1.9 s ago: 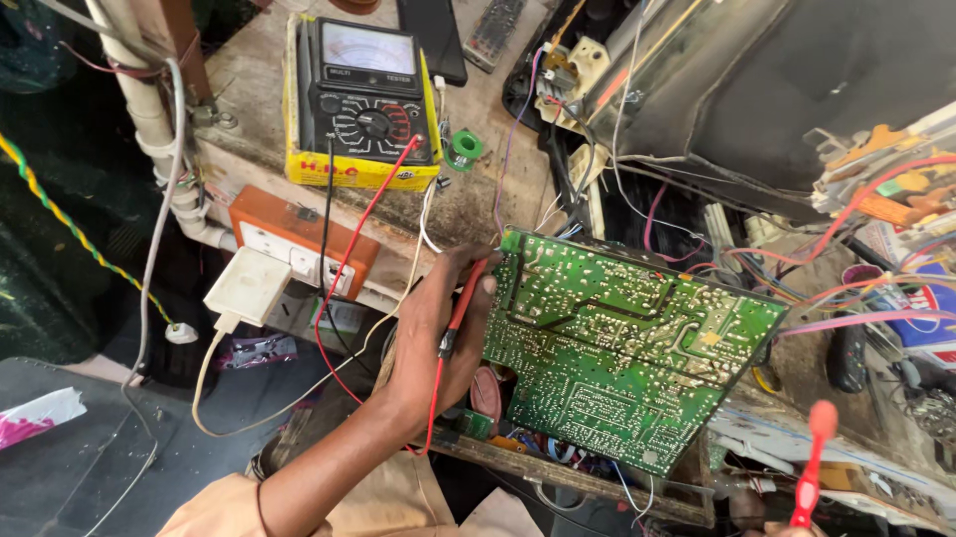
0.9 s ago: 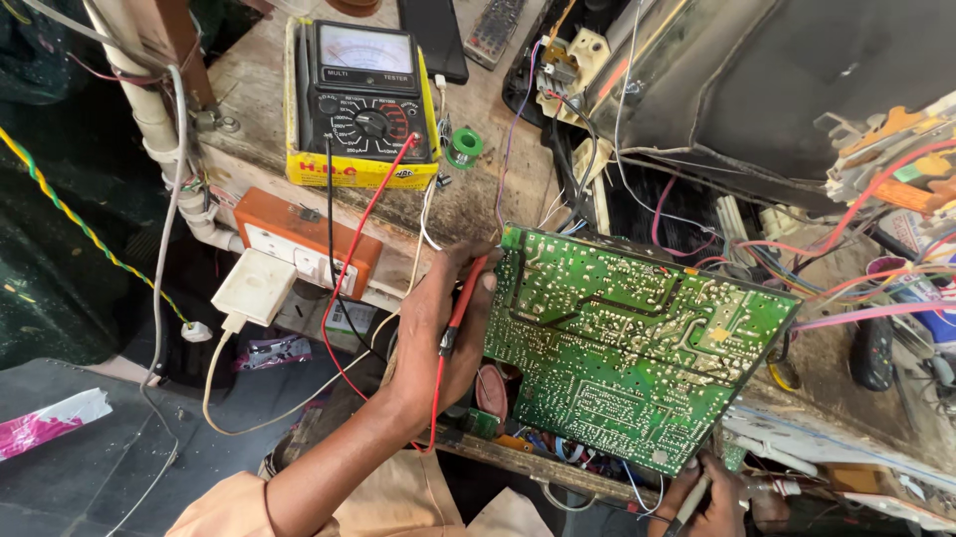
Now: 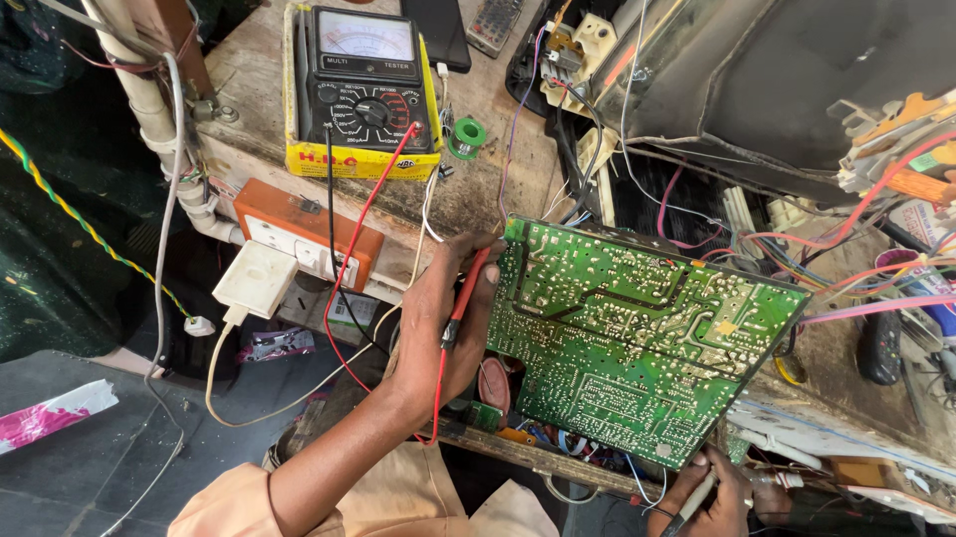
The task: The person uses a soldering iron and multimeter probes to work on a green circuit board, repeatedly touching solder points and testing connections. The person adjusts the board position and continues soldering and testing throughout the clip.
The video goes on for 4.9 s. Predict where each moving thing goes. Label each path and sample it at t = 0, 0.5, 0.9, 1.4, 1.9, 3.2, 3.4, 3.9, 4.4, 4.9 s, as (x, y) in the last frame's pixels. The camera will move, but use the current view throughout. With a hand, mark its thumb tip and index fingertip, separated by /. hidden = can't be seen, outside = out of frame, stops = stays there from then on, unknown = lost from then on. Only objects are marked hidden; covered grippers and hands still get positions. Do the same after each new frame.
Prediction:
red multimeter probe: (466, 292) (467, 322) (492, 380) (493, 370) (494, 368) stops
grey-white multimeter probe: (695, 497) (738, 498) (594, 443) (580, 410) stops
left hand: (491, 271)/(488, 240) (498, 305)/(509, 272) (520, 363)/(527, 339) (519, 364)/(528, 334) (520, 361)/(529, 334) (522, 360)/(529, 335) (527, 355)/(531, 330) stops
right hand: (704, 458)/(712, 447) (738, 474)/(757, 460) (569, 401)/(588, 383) (553, 360)/(563, 343) stops

